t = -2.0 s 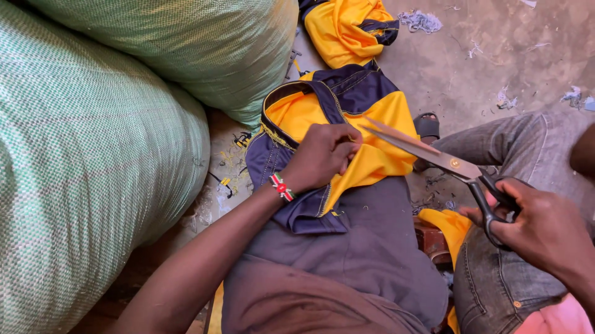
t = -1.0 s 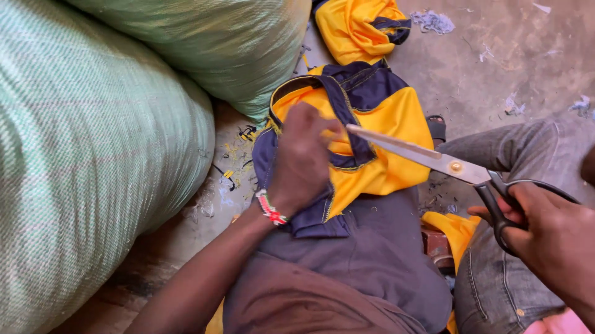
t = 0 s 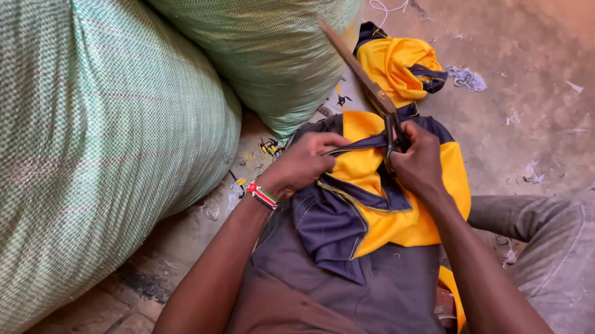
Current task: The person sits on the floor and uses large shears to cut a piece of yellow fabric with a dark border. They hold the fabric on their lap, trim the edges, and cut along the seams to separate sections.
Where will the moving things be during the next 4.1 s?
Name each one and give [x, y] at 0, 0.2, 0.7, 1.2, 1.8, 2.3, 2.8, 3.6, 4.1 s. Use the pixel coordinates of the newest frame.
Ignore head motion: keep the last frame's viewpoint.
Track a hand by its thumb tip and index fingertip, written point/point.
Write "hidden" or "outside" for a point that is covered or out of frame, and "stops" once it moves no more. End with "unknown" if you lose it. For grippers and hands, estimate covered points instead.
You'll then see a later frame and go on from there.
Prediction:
large black-handled shears: [380, 96] [399, 104] [386, 88] [377, 86] [392, 84] [399, 70] [451, 153] [438, 155] [425, 145]
yellow and navy garment: [377, 184] [381, 181] [382, 172] [382, 166] [376, 162] [360, 154] [366, 157] [375, 171] [372, 174]
left hand: [328, 163]/[348, 147] [316, 152]/[322, 146] [358, 134]/[367, 118] [343, 142]/[343, 119] [345, 115]/[343, 113] [318, 102]/[326, 107] [324, 121]/[330, 99] [330, 136]/[325, 130] [315, 126]/[323, 129]
right hand: [387, 152]/[392, 144] [379, 139]/[398, 138] [371, 119]/[382, 131] [370, 119]/[378, 133] [357, 115]/[375, 128] [378, 126]/[402, 123] [466, 210]/[511, 208] [458, 213]/[500, 206] [467, 195]/[500, 183]

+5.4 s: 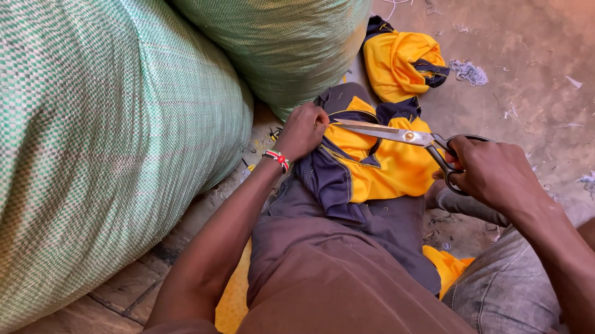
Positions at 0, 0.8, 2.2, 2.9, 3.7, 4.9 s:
large black-handled shears: [409, 137] [408, 138] [391, 120] [399, 104] [357, 113] [343, 132]
left hand: [321, 124]/[322, 127] [318, 119]/[318, 124] [300, 109]/[305, 110] [227, 141]/[236, 143] [321, 144]/[321, 145] [302, 150]/[308, 148]
right hand: [446, 177]/[463, 164] [443, 181]/[458, 172] [421, 166]/[450, 148] [412, 151]/[435, 149] [352, 160]/[360, 155] [335, 184]/[343, 176]

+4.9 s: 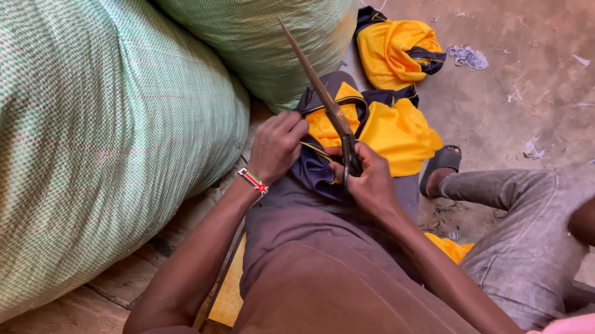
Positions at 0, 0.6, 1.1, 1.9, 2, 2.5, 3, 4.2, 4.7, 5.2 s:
large black-handled shears: [337, 115] [330, 117] [365, 98] [369, 92] [359, 103] [359, 114] [387, 141] [320, 76] [325, 91] [329, 93]
yellow and navy garment: [361, 141] [359, 144] [364, 142] [363, 139] [365, 137] [362, 145] [364, 149] [348, 144] [355, 134] [360, 137]
left hand: [297, 135]/[302, 133] [296, 141]/[299, 139] [304, 138]/[304, 142] [337, 126]/[334, 132] [329, 135]/[323, 138] [312, 141]/[315, 130] [305, 131]/[306, 128] [289, 124]/[292, 119] [302, 140]/[296, 107] [309, 128]/[313, 128]
right hand: [331, 167]/[339, 159] [350, 165]/[361, 147] [357, 148]/[369, 145] [349, 140]/[366, 138] [343, 148]/[359, 150] [356, 157]/[371, 155] [409, 179]/[436, 175] [326, 127]/[334, 114] [319, 142]/[331, 135] [319, 143]/[333, 140]

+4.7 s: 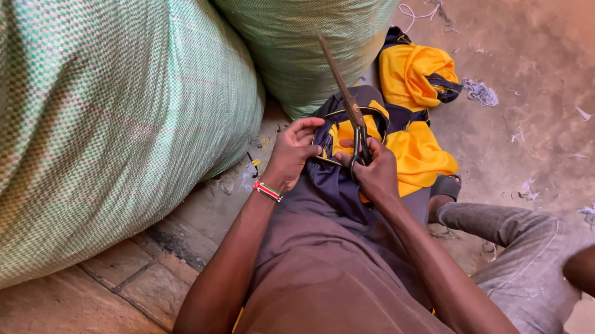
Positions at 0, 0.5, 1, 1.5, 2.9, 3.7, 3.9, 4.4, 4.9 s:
large black-handled shears: [353, 109] [356, 112] [358, 114] [362, 114] [359, 115] [429, 148] [429, 148] [418, 142] [415, 149]
yellow and navy garment: [377, 156] [379, 159] [378, 161] [379, 161] [379, 163] [370, 168] stops
left hand: [323, 153]/[322, 120] [328, 141]/[331, 142] [314, 129]/[318, 127] [329, 146]/[331, 145] [293, 105]/[296, 113] [302, 104]/[300, 112] [312, 110]/[311, 115] [320, 126]/[322, 132] [301, 133]/[297, 130]
right hand: [338, 157]/[351, 153] [338, 159]/[352, 157] [340, 158]/[354, 159] [345, 160]/[359, 159] [343, 161]/[356, 159] [451, 202]/[484, 186] [458, 200]/[493, 184] [450, 196]/[489, 182] [445, 202]/[487, 184]

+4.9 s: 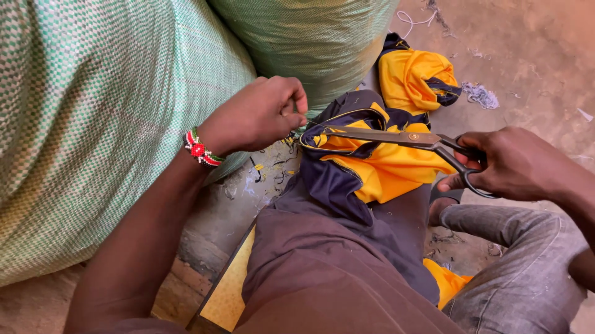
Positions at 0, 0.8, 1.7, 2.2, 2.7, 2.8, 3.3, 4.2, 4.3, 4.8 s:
large black-handled shears: [413, 138] [411, 153] [420, 150] [412, 142] [412, 132] [412, 131] [396, 140] [404, 138] stops
left hand: [298, 121]/[294, 118] [264, 100]/[268, 97] [324, 143]/[320, 142] [310, 137]/[311, 138] [306, 136]/[306, 140] [306, 137]/[306, 138] [308, 134]/[308, 136] [311, 131]/[318, 118] [310, 133]/[320, 121] [302, 137]/[304, 139]
right hand: [443, 191]/[485, 172] [449, 204]/[475, 192] [445, 201]/[486, 186] [441, 193]/[481, 175] [445, 184]/[487, 164] [450, 182]/[486, 161] [450, 179]/[451, 170] [438, 181]/[465, 176] [438, 186]/[466, 180] [446, 181]/[475, 172]

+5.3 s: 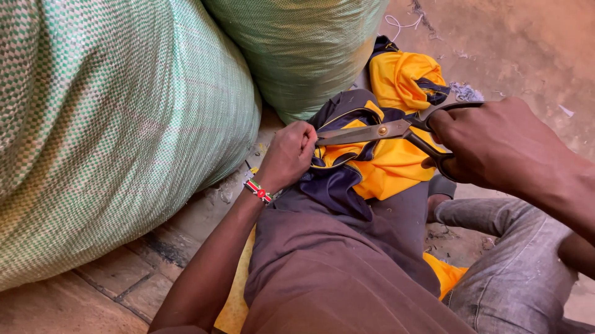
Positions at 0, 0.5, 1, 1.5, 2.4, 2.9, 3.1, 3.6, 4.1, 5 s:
large black-handled shears: [383, 131] [410, 104] [412, 101] [419, 132] [419, 136] [414, 135] [414, 134] [410, 135] [419, 144] [420, 153]
yellow and navy garment: [364, 161] [373, 158] [368, 164] [375, 166] [374, 171] [376, 173] [373, 173] [373, 173] [370, 170] [371, 160]
left hand: [311, 140]/[309, 142] [262, 137]/[247, 111] [302, 146]/[303, 152] [340, 173]/[308, 171] [320, 135]/[324, 138] [367, 162]/[371, 152] [355, 154]/[351, 156] [351, 156]/[350, 166] [333, 141]/[334, 147] [317, 127]/[321, 130]
right hand: [456, 158]/[464, 138] [438, 147]/[465, 144] [401, 146]/[413, 138] [406, 173]/[415, 168] [404, 175]/[414, 172] [402, 176]/[411, 171] [401, 176]/[410, 171] [400, 177]/[408, 170] [416, 190]/[436, 183] [438, 193]/[456, 188]

